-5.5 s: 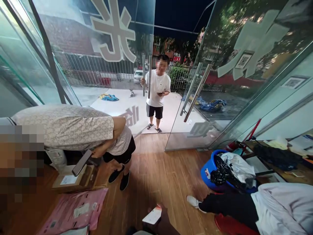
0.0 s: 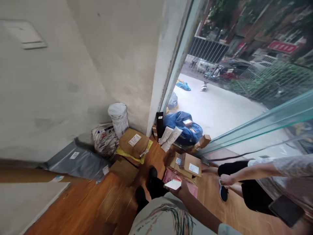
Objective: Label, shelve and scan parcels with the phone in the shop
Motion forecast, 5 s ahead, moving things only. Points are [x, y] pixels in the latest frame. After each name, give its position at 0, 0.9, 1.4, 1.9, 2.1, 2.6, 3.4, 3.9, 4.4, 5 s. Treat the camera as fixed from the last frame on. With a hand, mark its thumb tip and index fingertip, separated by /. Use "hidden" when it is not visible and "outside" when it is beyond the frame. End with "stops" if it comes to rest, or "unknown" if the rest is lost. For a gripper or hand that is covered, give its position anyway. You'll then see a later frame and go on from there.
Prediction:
smartphone: [173, 185] [194, 165] [192, 165] [191, 166] [204, 180] outside outside outside outside outside
long white plastic-wrapped parcel: [172, 139] [172, 139] [173, 139] [181, 146] [197, 153] [265, 212] [280, 220] [286, 218] [283, 222] [271, 213]
right hand: [176, 175]/[174, 179] [197, 161]/[195, 162] unknown

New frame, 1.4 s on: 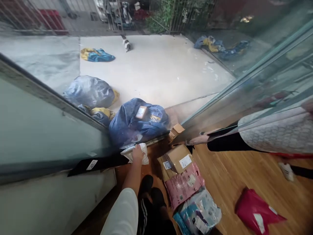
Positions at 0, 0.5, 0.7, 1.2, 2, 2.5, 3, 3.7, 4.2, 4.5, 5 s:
long white plastic-wrapped parcel: [144, 154] [162, 175] [199, 213] hidden hidden hidden hidden hidden hidden hidden hidden
left hand: [142, 151]/[139, 145] [162, 179]/[160, 174] [237, 223]/[211, 194] unknown

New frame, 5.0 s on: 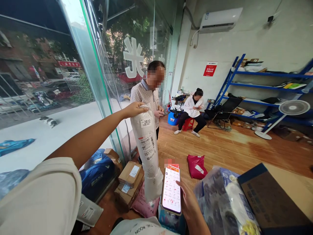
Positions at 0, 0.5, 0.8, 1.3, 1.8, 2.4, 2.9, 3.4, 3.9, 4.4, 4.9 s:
smartphone: [172, 188] [172, 184] [167, 187] [155, 190] [154, 191] [153, 188] [156, 192] [155, 189] [152, 192] [154, 191] [153, 184]
long white plastic-wrapped parcel: [148, 153] [148, 152] [147, 152] [145, 138] [145, 138] [144, 140] [145, 153] [146, 156] [145, 155] [140, 164] [137, 176]
left hand: [149, 111]/[148, 111] [149, 111]/[148, 111] [149, 112]/[148, 112] [149, 114]/[147, 115] [150, 114]/[148, 115] [149, 117]/[148, 116] [147, 135]/[141, 137] [147, 141]/[141, 143] [145, 142]/[139, 143] [136, 156]/[130, 159] [134, 172]/[128, 176]
right hand: [176, 181]/[173, 176] [179, 177]/[170, 176] [173, 173]/[162, 172] [166, 165]/[142, 171] [165, 166]/[137, 180] [160, 166]/[147, 171] [158, 169]/[153, 173] [160, 170]/[152, 171] [159, 174]/[149, 174] [155, 187]/[154, 178] [151, 202]/[155, 175]

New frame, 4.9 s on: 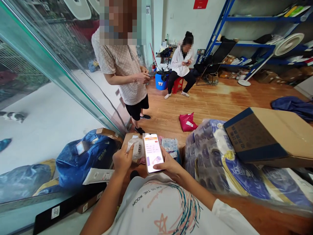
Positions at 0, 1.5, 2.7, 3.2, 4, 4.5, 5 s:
smartphone: [154, 153] [155, 157] [157, 154] [157, 154] [157, 154] [158, 156] [160, 157]
long white plastic-wrapped parcel: [137, 148] [139, 152] [140, 151] [140, 150] [140, 151] [142, 150] [143, 151]
right hand: [155, 169]/[154, 144] [159, 149]/[155, 147] [162, 148]/[158, 144] [161, 149]/[158, 144] [162, 149]/[158, 145] [161, 144]/[157, 146] [164, 141]/[156, 145]

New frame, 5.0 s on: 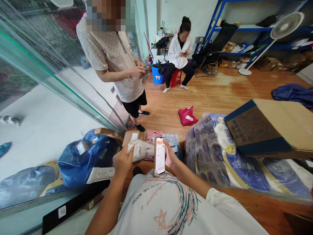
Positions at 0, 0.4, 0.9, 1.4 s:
smartphone: [160, 156] [155, 155] [160, 156] [156, 151]
right hand: [163, 140]/[155, 144] [159, 149]/[157, 146] [161, 142]/[157, 146] [162, 152]/[156, 145]

